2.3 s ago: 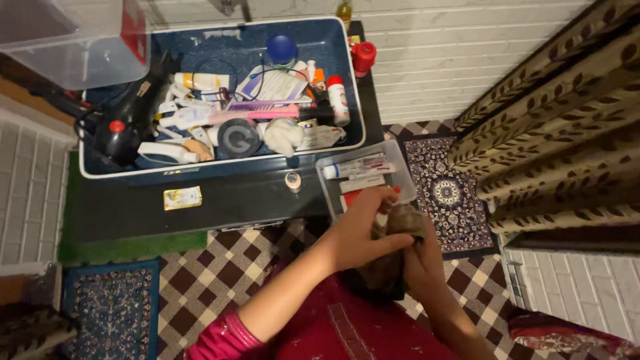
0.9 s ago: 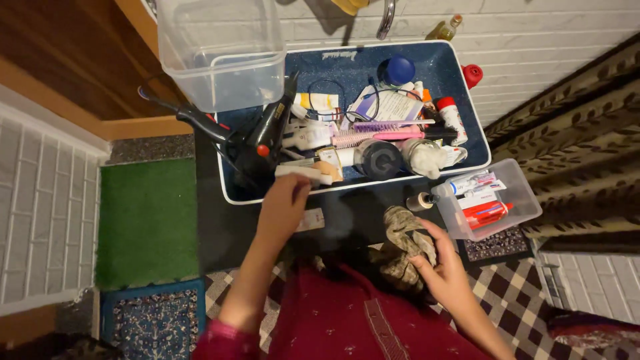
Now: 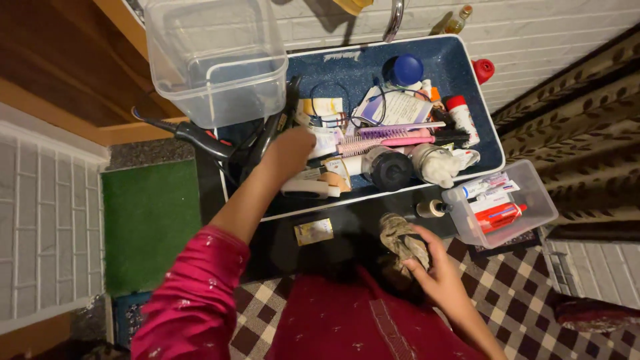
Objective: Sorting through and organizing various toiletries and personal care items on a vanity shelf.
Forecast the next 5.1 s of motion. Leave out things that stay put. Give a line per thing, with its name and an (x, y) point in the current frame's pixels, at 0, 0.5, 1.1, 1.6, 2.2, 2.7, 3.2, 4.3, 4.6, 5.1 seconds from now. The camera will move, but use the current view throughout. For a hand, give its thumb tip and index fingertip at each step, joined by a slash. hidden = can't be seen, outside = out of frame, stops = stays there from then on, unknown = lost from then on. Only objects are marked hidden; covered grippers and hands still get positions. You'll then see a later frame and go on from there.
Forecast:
brown and dark patterned cloth: (403, 250) (404, 244) (365, 220) (261, 293) outside outside outside outside outside outside
small white ointment tube with pointed cap: hidden hidden (294, 186) (222, 277) (213, 340) outside outside outside outside outside
left hand: (309, 142)/(310, 143) (308, 158)/(307, 156) (288, 196)/(285, 197) (239, 295)/(225, 274) outside outside outside outside outside outside
right hand: (406, 261)/(415, 227) (409, 255)/(417, 222) (377, 223)/(377, 181) (270, 308)/(246, 264) outside outside outside outside outside outside

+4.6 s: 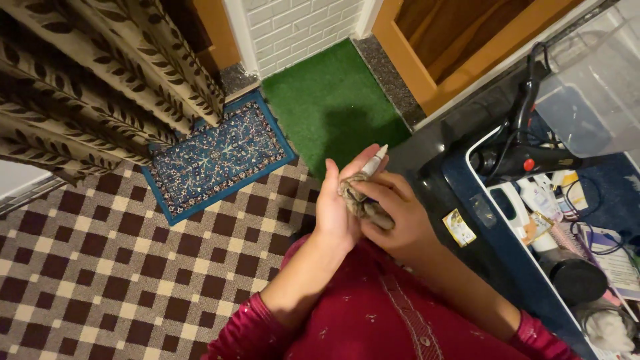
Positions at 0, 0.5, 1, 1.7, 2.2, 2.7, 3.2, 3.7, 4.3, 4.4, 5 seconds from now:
brown and dark patterned cloth: (365, 203) (378, 189) (373, 193) (403, 167) (445, 154) (460, 159) (478, 184) (537, 307) outside outside outside
small white ointment tube with pointed cap: (372, 165) (372, 156) (371, 151) (383, 133) (421, 139) (441, 139) (457, 166) (502, 279) (548, 356) outside outside
left hand: (327, 161)/(374, 149) (345, 160)/(371, 143) (343, 148)/(370, 133) (376, 137)/(394, 123) (410, 154)/(425, 136) (428, 142)/(447, 135) (446, 172)/(459, 165) (500, 277)/(510, 279) (545, 353)/outside (551, 355)/outside outside
right hand: (365, 220)/(358, 185) (374, 200)/(378, 170) (368, 205)/(372, 174) (394, 179)/(409, 148) (437, 165)/(457, 137) (452, 168)/(472, 141) (467, 192)/(493, 169) (523, 306)/(560, 302) outside outside outside

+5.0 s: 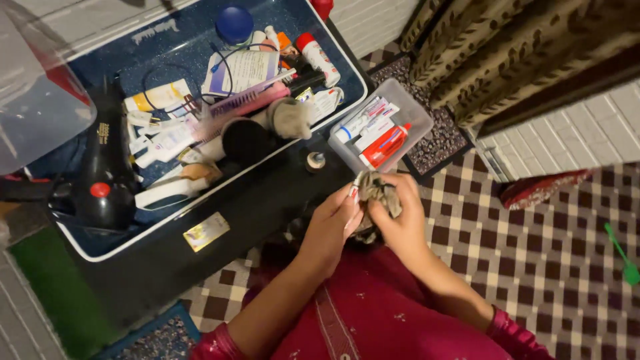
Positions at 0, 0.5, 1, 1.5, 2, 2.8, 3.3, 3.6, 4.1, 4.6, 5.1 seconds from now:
brown and dark patterned cloth: (378, 195) (417, 165) (430, 160) (429, 156) (426, 164) (438, 176) (451, 146) (453, 135) (421, 167) (366, 207) (276, 241)
small white ointment tube with pointed cap: (353, 198) (394, 175) (388, 178) (400, 183) (399, 145) hidden hidden hidden hidden hidden hidden
left hand: (349, 199)/(359, 185) (407, 188)/(399, 156) (380, 162)/(390, 153) (393, 160)/(397, 141) (395, 144)/(398, 130) (371, 135)/(371, 121) (456, 168)/(441, 141) (444, 162)/(429, 158) (444, 157)/(420, 176) (388, 226)/(351, 186) (258, 219)/(265, 207)
right hand: (374, 202)/(380, 179) (412, 175)/(417, 149) (433, 159)/(436, 135) (425, 167)/(424, 140) (421, 173)/(419, 148) (444, 172)/(439, 153) (448, 144)/(442, 125) (483, 111)/(461, 96) (430, 205)/(413, 176) (376, 219)/(372, 188) (299, 261)/(272, 212)

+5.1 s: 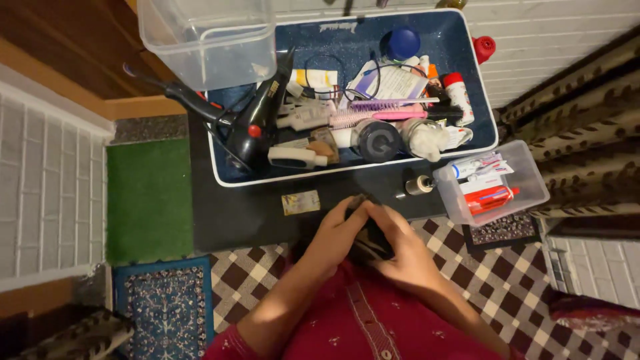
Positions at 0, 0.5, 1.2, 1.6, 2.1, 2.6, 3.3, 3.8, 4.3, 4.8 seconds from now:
brown and dark patterned cloth: (366, 232) (375, 225) (389, 228) (404, 220) (370, 189) (353, 188) (352, 185) (359, 229) (388, 220) (388, 222)
white tube with green and red label: hidden hidden hidden (321, 122) (348, 211) (328, 187) (335, 178) (334, 165) (339, 176) (343, 184)
left hand: (364, 206)/(369, 200) (359, 206)/(357, 207) (308, 136)/(306, 135) (323, 122)/(323, 121) (344, 177)/(365, 186) (296, 160)/(325, 129) (306, 161)/(334, 135) (328, 158)/(337, 136) (321, 165)/(352, 154) (340, 194)/(356, 159)
right hand: (375, 258)/(374, 206) (390, 243)/(395, 192) (394, 245)/(406, 195) (404, 233)/(423, 191) (373, 199)/(384, 149) (357, 190)/(371, 162) (351, 193)/(369, 160) (368, 240)/(362, 201) (392, 221)/(403, 187) (395, 222)/(400, 185)

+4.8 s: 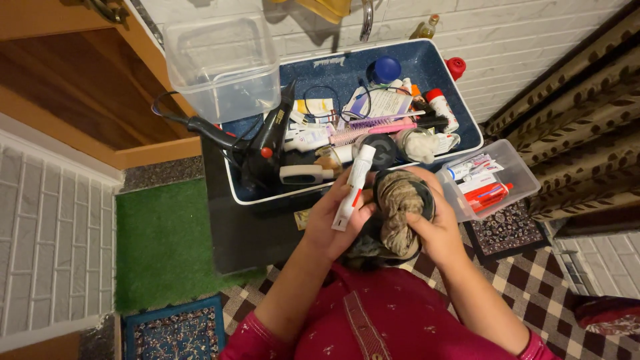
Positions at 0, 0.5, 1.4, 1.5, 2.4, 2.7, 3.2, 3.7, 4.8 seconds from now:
brown and dark patterned cloth: (398, 215) (399, 212) (361, 239) (362, 248) (404, 196) (409, 196) (412, 193) (413, 194) (426, 195)
white tube with green and red label: (354, 187) (354, 196) (353, 177) (353, 180) (378, 198) (381, 199) (389, 197) (395, 193) (386, 203)
left hand: (353, 195)/(362, 165) (348, 196)/(357, 161) (314, 166)/(351, 147) (312, 164)/(352, 149) (379, 212)/(378, 198) (380, 214)/(380, 195) (380, 211)/(386, 197) (380, 220)/(394, 202) (389, 222)/(377, 203)
right hand: (405, 214)/(404, 182) (402, 206)/(410, 164) (367, 247)/(351, 210) (373, 252)/(351, 218) (389, 199)/(409, 162) (389, 195)/(404, 168) (415, 189)/(408, 168) (405, 196)/(406, 172) (414, 195)/(415, 173)

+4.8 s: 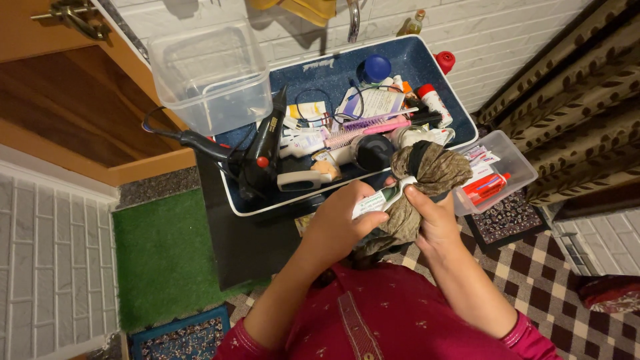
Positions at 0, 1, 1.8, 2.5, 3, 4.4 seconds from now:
brown and dark patterned cloth: (420, 188) (418, 192) (414, 192) (426, 194) (431, 197) (524, 194)
white tube with green and red label: (381, 199) (390, 198) (390, 193) (386, 199) (395, 200) (482, 203)
left hand: (385, 217)/(371, 199) (388, 219)/(375, 194) (380, 212)/(368, 203) (351, 196)/(360, 202) (367, 211)/(357, 196) (466, 208)/(465, 207)
right hand: (408, 188)/(407, 166) (416, 190)/(402, 177) (411, 187)/(397, 177) (427, 183)/(416, 172) (436, 186)/(417, 175) (521, 188)/(504, 162)

